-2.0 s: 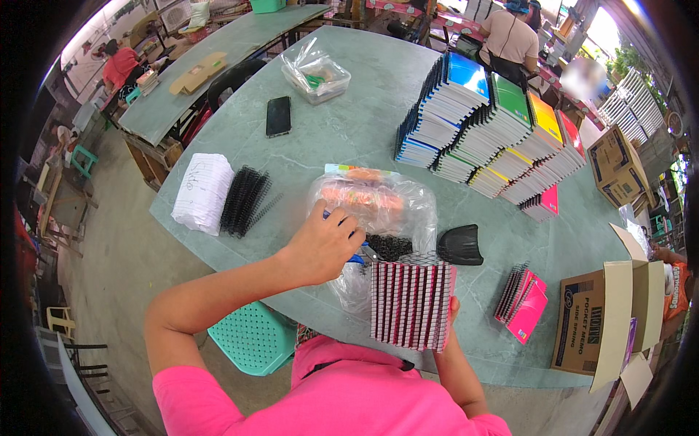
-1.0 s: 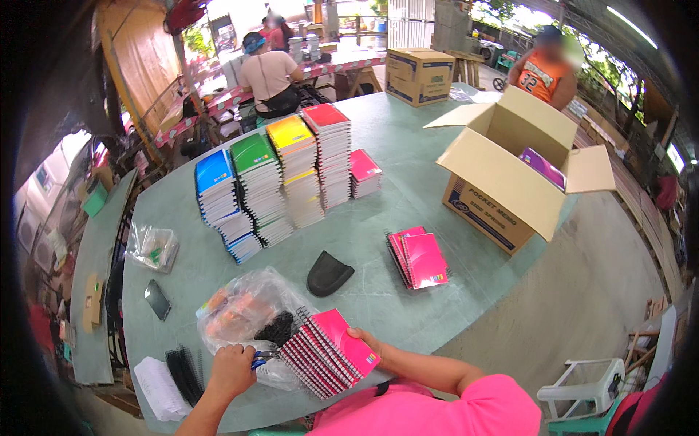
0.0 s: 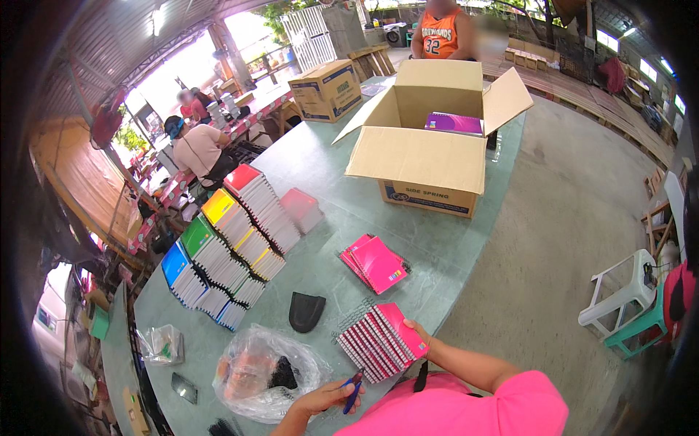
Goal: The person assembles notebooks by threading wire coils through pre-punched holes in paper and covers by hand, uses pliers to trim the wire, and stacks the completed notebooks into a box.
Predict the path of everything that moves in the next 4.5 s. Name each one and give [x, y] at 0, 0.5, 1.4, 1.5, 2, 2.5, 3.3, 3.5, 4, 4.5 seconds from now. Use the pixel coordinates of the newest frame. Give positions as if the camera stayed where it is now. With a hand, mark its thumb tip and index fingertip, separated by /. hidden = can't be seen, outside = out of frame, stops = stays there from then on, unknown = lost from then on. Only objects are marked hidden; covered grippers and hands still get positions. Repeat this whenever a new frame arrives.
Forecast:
blue-handled cutting pliers: [353, 389] [350, 393] [344, 381] [342, 382] [338, 378] [338, 379] [270, 386] [258, 387] [252, 379] [253, 378]
thick stack of pink spiral notebooks: [381, 342] [382, 341] [388, 342] [385, 343] [385, 341] [387, 344] [347, 364] [329, 371] [321, 369] [325, 362]
left hand: [347, 386]/[360, 394] [349, 396]/[357, 398] [337, 379]/[349, 378] [336, 380]/[348, 379] [331, 375]/[347, 376] [325, 374]/[347, 379] [285, 390]/[274, 384] [279, 393]/[271, 388] [265, 378]/[259, 379] [268, 382]/[263, 381]
right hand: [401, 321]/[382, 329] [406, 320]/[385, 328] [413, 319]/[393, 327] [411, 319]/[391, 327] [410, 319]/[389, 327] [409, 320]/[391, 327] [355, 333]/[331, 345] [335, 340]/[314, 355] [328, 335]/[307, 350] [332, 332]/[312, 345]

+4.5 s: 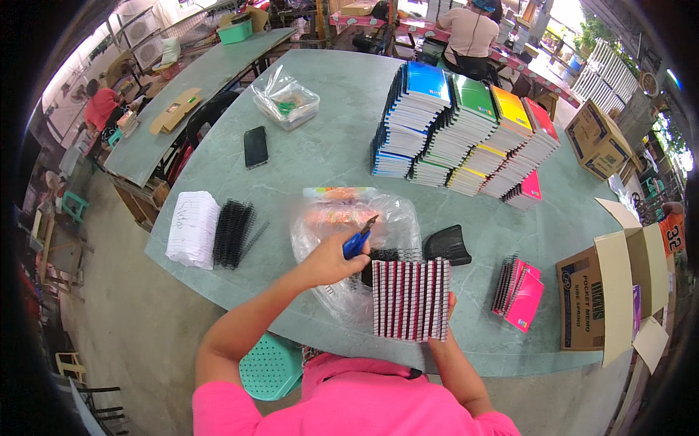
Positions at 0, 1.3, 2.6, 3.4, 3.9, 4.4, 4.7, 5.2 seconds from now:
blue-handled cutting pliers: [357, 241] [336, 261] [349, 261] [344, 256] [350, 271] [352, 269] [349, 261] [354, 273]
thick stack of pink spiral notebooks: [411, 300] [400, 305] [395, 304] [394, 305] [393, 306] [392, 305] [398, 301] [390, 306]
left hand: [365, 262]/[360, 253] [322, 266]/[333, 249] [333, 263]/[350, 245] [330, 266]/[346, 242] [333, 273]/[343, 258] [333, 272]/[344, 257] [332, 267]/[343, 249] [335, 276]/[348, 261]
right hand: [452, 295]/[421, 277] [441, 295]/[407, 281] [436, 295]/[403, 281] unknown

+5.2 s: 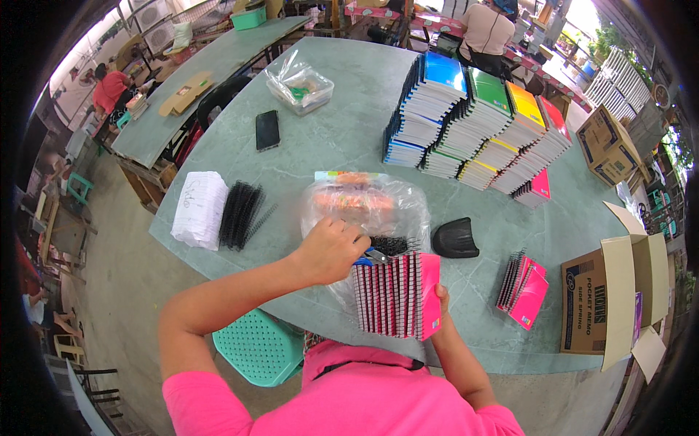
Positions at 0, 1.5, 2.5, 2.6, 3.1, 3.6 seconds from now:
blue-handled cutting pliers: [365, 257] [363, 248] [359, 265] [327, 281] [271, 259] [275, 258]
thick stack of pink spiral notebooks: [396, 295] [390, 298] [390, 300] [391, 296] [399, 298] [393, 313]
left hand: [344, 262]/[357, 247] [341, 252]/[359, 234] [347, 277]/[354, 265] [348, 285]/[351, 274] [293, 258]/[283, 241] [386, 284]/[402, 272]
right hand: [438, 286]/[404, 275] [425, 288]/[396, 283] [424, 289]/[396, 285] [426, 287]/[396, 282] [443, 285]/[409, 276] [431, 298]/[394, 289]

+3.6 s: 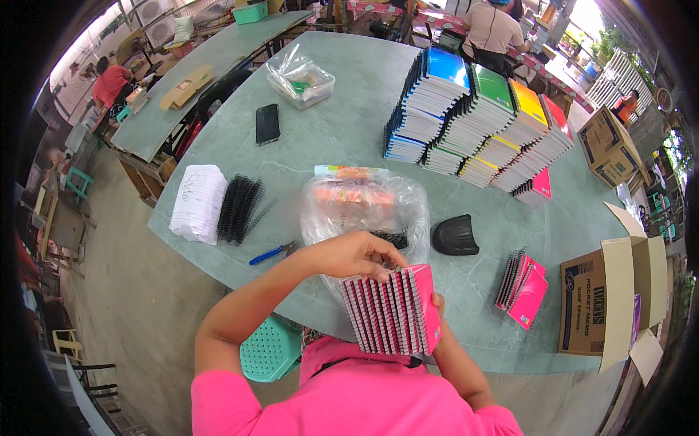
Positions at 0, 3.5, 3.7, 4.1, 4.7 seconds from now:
blue-handled cutting pliers: [273, 253] [358, 272] [362, 292] stops
thick stack of pink spiral notebooks: [392, 311] [417, 300] [417, 300] [414, 302] [411, 302]
left hand: [386, 281]/[402, 269] [365, 286]/[355, 282] [369, 280]/[366, 295] [374, 281]/[363, 298] [376, 286]/[368, 301]
right hand: [431, 295]/[394, 286] [457, 295]/[429, 274] [458, 296]/[428, 275] [455, 298]/[423, 277] [450, 297]/[416, 278]

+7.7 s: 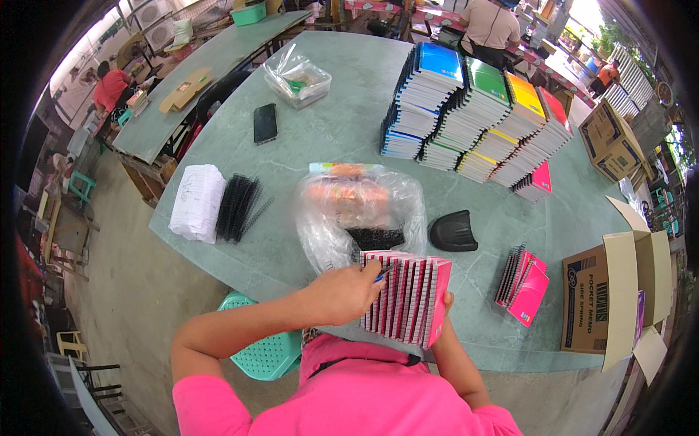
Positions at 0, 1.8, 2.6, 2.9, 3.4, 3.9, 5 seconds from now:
blue-handled cutting pliers: [378, 278] [393, 280] [428, 295] [428, 293] [413, 294] stops
thick stack of pink spiral notebooks: [406, 298] hidden [432, 315] [483, 350] [462, 335] [448, 335] [561, 215]
left hand: [379, 287]/[369, 276] [397, 285]/[382, 278] [440, 286]/[426, 285] [437, 298]/[424, 295] [458, 277]/[454, 290] [436, 317]/[445, 298] [484, 300]/[492, 268]

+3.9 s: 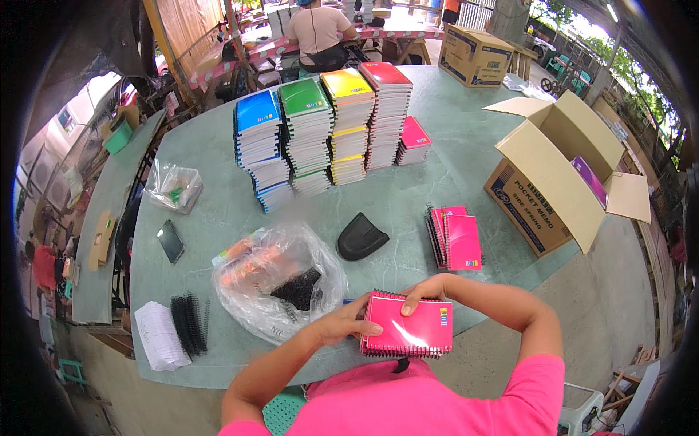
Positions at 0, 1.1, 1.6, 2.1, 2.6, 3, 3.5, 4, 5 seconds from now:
thick stack of pink spiral notebooks: [407, 325] [447, 157] [435, 112] [429, 122] [424, 122] stops
small stack of pink spiral notebooks: [454, 239] [454, 239] [454, 239] [454, 239] [454, 239] [454, 239] [469, 309] [476, 327] [472, 320]
left hand: [375, 322]/[384, 298] [420, 276]/[410, 246] [416, 312]/[416, 288] [416, 311]/[417, 289] [417, 311]/[417, 289] [422, 287]/[411, 267] [471, 295]/[452, 277] [454, 341]/[484, 291] [481, 272]/[483, 288]
right hand: [400, 313]/[388, 317] [477, 160]/[450, 155] [448, 107]/[436, 109] [433, 107]/[428, 117] [424, 104]/[428, 99] [468, 188]/[475, 176] [479, 306]/[477, 301] [454, 346]/[490, 323] [457, 330]/[487, 312]

